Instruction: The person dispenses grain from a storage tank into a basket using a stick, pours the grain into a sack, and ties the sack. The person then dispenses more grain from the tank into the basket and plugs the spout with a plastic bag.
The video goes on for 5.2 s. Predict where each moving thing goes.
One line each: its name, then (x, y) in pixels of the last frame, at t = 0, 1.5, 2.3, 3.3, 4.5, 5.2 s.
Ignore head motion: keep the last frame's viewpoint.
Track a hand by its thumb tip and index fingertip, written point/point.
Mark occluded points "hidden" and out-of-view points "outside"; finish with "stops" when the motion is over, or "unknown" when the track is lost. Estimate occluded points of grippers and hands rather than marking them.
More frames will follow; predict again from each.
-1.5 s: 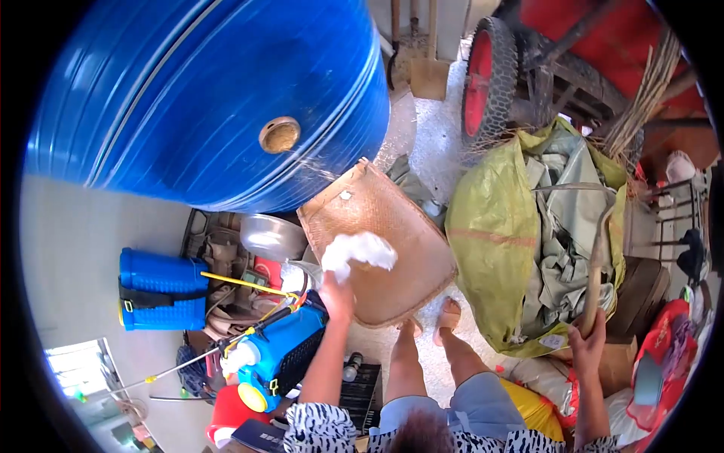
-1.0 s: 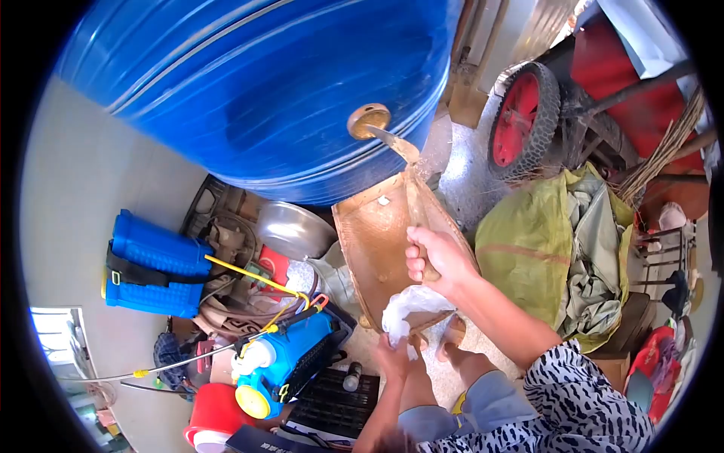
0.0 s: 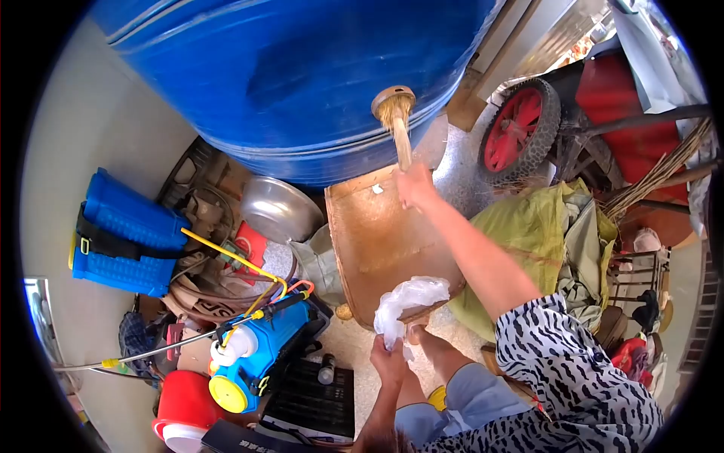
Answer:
wooden-handled sickle: (400, 134) (400, 172) (400, 129) (390, 139) (391, 124) (404, 172)
white plastic bag: (402, 300) (387, 305) (377, 308) (387, 294) (385, 288) (383, 295)
left hand: (398, 341)/(394, 337) (384, 346)/(380, 342) (378, 346)/(373, 341) (385, 334)/(380, 331) (382, 330)/(377, 325) (382, 337)/(376, 332)
right hand: (397, 171)/(403, 185) (391, 210)/(393, 220) (394, 166)/(402, 170) (367, 185)/(372, 191) (382, 160)/(391, 159) (389, 214)/(393, 222)

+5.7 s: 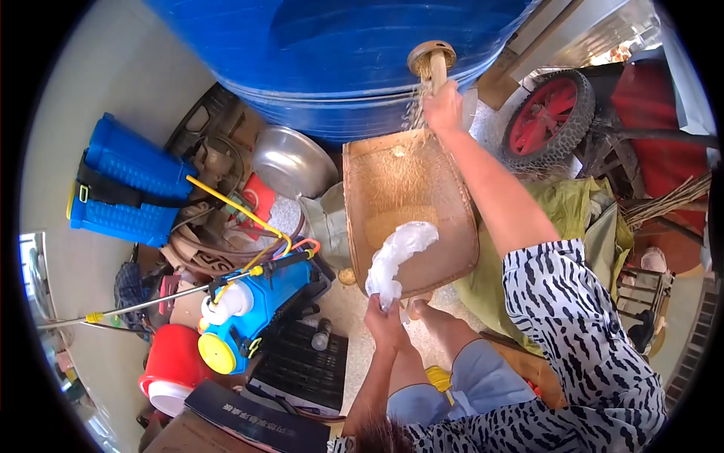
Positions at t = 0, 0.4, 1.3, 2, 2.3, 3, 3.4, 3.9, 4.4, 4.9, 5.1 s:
wooden-handled sickle: (438, 68) (438, 118) (439, 92) (450, 132) (429, 79) (433, 130) (430, 121) (435, 65) (439, 109) (439, 123) (424, 112)
white plastic bag: (395, 253) (404, 280) (397, 288) (393, 275) (398, 277) (398, 281) (399, 287) (389, 292) (396, 285) (402, 275) (402, 274)
left hand: (394, 303)/(387, 295) (406, 323)/(399, 320) (394, 332)/(389, 328) (392, 323)/(387, 320) (395, 323)/(389, 319) (395, 327)/(389, 323) (397, 332)/(391, 326) (388, 335)/(383, 330) (394, 333)/(389, 326) (400, 321)/(394, 315) (396, 321)/(393, 316)
right hand: (427, 97)/(444, 92) (421, 161)/(428, 166) (431, 135)/(445, 125) (441, 176)/(442, 181) (413, 122)/(424, 120) (414, 172)/(419, 185) (409, 171)/(413, 180) (426, 91)/(437, 94) (426, 150)/(434, 153) (422, 168)/(427, 171) (406, 159)/(410, 167)

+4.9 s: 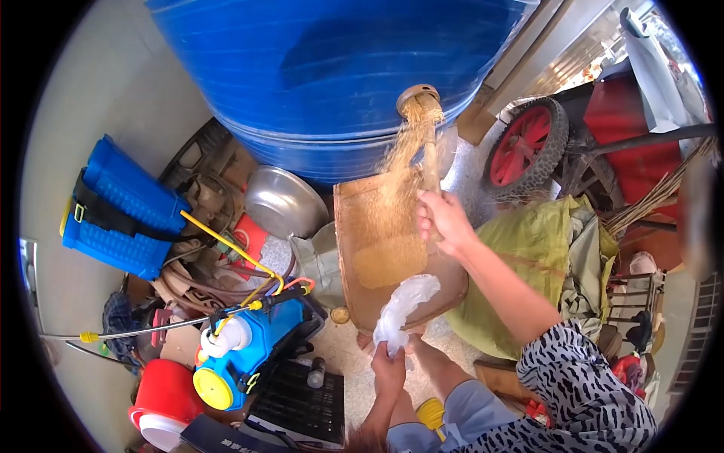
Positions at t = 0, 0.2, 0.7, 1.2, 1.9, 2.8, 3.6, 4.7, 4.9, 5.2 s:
wooden-handled sickle: (430, 159) (416, 149) (427, 172) (411, 151) (421, 144) (421, 114) (434, 162) (425, 157) (410, 141) (426, 113)
white plastic bag: (399, 305) (399, 304) (395, 313) (381, 307) (385, 308) (397, 303) (404, 301) (390, 320) stops
left hand: (401, 348)/(394, 343) (397, 348)/(394, 344) (395, 353)/(389, 349) (381, 350)/(375, 346) (385, 353)/(378, 348) (400, 346)/(395, 341) (413, 348)/(406, 344) (393, 365)/(387, 361) stops
right hand: (417, 200)/(421, 202) (402, 192)/(406, 200) (415, 205)/(419, 215) (389, 201)/(392, 206) (409, 178)/(415, 193) (415, 145)/(422, 144) (426, 196)/(426, 207) (412, 196)/(412, 210) (394, 174)/(396, 181) (418, 147)/(425, 147)

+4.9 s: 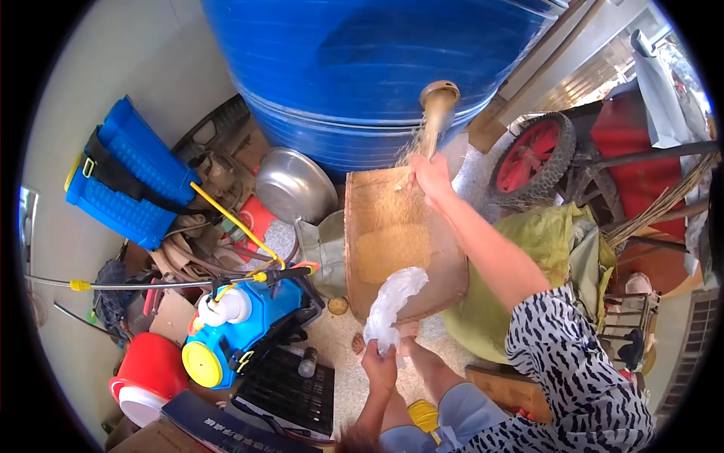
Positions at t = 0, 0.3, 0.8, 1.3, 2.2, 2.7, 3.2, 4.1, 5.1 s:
wooden-handled sickle: (431, 129) (446, 107) (445, 154) (440, 110) (437, 132) (447, 135) (442, 151) (451, 146) (445, 140)
right hand: (414, 158)/(414, 165) (437, 137)/(443, 139) (431, 186)/(434, 196) (427, 139)/(431, 143) (423, 157)/(425, 166) (440, 166)/(449, 168) (426, 192)/(430, 199) (441, 181)/(445, 189) (435, 173)/(436, 180)

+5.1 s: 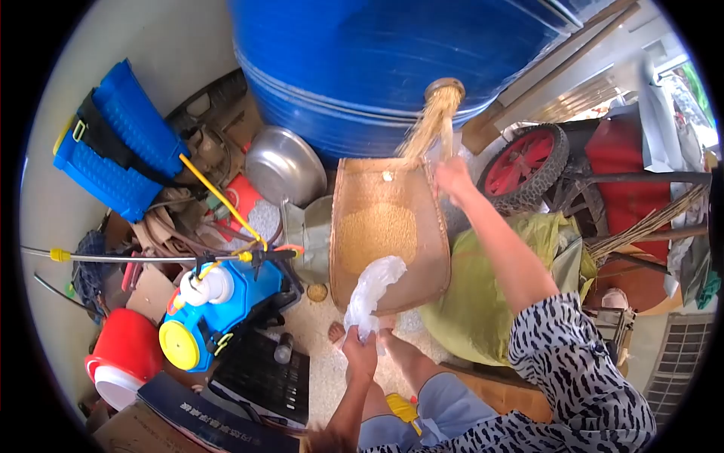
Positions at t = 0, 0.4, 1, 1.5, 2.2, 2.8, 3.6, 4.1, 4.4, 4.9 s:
wooden-handled sickle: (447, 136) (440, 141) (452, 102) (447, 143) (451, 127) (448, 102) (445, 141) (445, 100) (447, 122) (444, 141)
right hand: (433, 166)/(434, 174) (420, 174)/(421, 181) (442, 127)/(445, 132) (429, 172)/(432, 183) (441, 154)/(446, 161) (433, 123)/(440, 127) (425, 173)/(428, 184) (433, 123)/(439, 127) (438, 150)/(444, 150) (428, 168)/(427, 176)

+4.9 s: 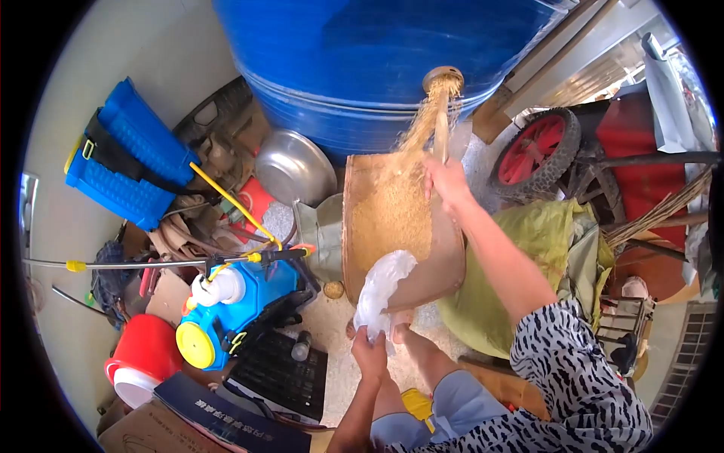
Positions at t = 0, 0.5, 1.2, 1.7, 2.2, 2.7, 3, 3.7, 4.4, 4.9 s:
wooden-handled sickle: (441, 131) (448, 99) (444, 96) (443, 123) (443, 172) (420, 224) (430, 266) (451, 244) (449, 102) (446, 131)
white plastic bag: (379, 287) (372, 299) (380, 288) (383, 285) (392, 287) (379, 296) (381, 301) (386, 295) (381, 296) (383, 300)
right hand: (427, 160)/(427, 169) (438, 125)/(453, 121) (431, 120)/(440, 120) (428, 156)/(431, 163) (420, 213)/(422, 218) (417, 248)/(421, 249) (430, 288)/(432, 276) (448, 282)/(455, 277) (433, 123)/(432, 132) (435, 162)/(438, 174)

